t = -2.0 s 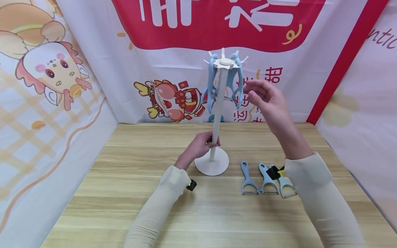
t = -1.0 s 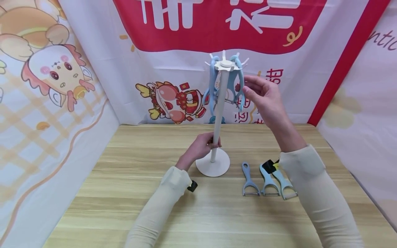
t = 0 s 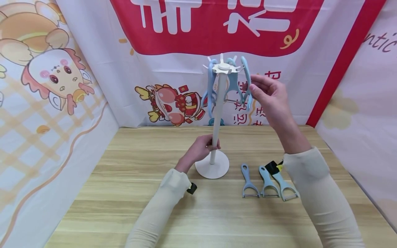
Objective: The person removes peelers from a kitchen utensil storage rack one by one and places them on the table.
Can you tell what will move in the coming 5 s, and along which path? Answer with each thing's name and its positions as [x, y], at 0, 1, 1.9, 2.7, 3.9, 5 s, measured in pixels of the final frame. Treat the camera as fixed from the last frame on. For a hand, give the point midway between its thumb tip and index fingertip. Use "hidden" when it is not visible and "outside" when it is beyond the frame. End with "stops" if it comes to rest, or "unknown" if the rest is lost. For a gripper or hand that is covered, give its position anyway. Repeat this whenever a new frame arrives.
light blue peeler: [249, 84] [256, 83] [263, 97] [271, 113] [283, 147] [296, 174]
right hand: [245, 81] [254, 81] [259, 93] [267, 109] [279, 145] [293, 170]

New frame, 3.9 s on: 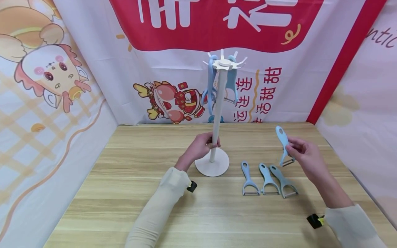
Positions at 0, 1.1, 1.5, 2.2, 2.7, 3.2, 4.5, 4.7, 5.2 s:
light blue peeler: [285, 145] [297, 172] [300, 179] [299, 182] stops
right hand: [280, 143] [293, 168] [295, 174] [293, 162] [282, 143] [266, 129] [238, 91] [235, 84] [228, 77]

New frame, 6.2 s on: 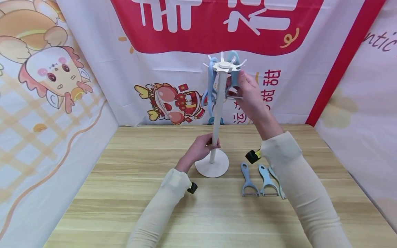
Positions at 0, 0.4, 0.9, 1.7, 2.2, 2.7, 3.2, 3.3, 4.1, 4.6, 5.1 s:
light blue peeler: [234, 76] [236, 72] [241, 73] [251, 85] [261, 93] [265, 104] [268, 112] [269, 114] [281, 130] [286, 139] [290, 147]
right hand: [229, 75] [230, 69] [235, 67] [247, 81] [257, 88] [261, 99] [263, 108] [264, 110] [276, 126] [280, 136] [285, 144]

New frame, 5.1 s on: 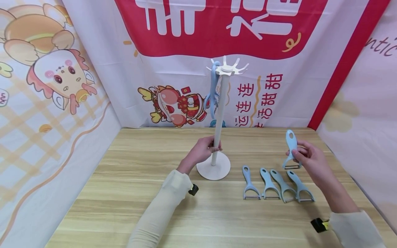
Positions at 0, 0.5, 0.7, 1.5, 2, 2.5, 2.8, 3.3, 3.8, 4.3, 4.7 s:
light blue peeler: [292, 149] [301, 158] [306, 162] [315, 180] [315, 184] stops
left hand: [217, 148] [217, 148] [216, 148] [217, 148] [217, 147] [217, 147] [217, 148] [217, 148] [214, 146] [200, 151] [193, 156]
right hand: [287, 147] [297, 154] [300, 158] [310, 173] [311, 177] [308, 174] [293, 164] [258, 149] [236, 145] [217, 143] [211, 143]

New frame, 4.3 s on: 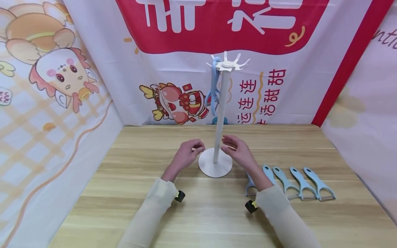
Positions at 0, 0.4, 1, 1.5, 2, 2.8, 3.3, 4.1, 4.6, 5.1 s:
blue peeler: [213, 87] [213, 87] [213, 87] [213, 87] [213, 87] [215, 87] [210, 85] [201, 92] [198, 102] [193, 112]
left hand: [202, 148] [195, 154] [195, 151] [196, 128] [204, 98] [214, 87] [212, 83] [202, 93] [198, 103] [193, 113]
right hand: [219, 141] [213, 141] [210, 142] stops

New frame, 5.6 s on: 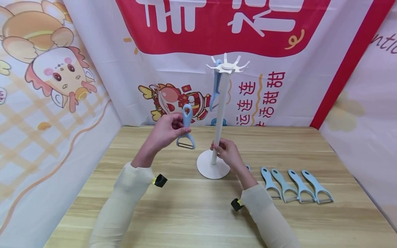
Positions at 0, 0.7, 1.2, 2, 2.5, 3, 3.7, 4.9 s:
blue peeler: [187, 126] [184, 141] [181, 150] [181, 165] [181, 169] [181, 170] [179, 173] [179, 175]
left hand: [187, 127] [184, 141] [181, 149] [180, 164] [180, 168] [179, 169] [176, 173] [176, 154]

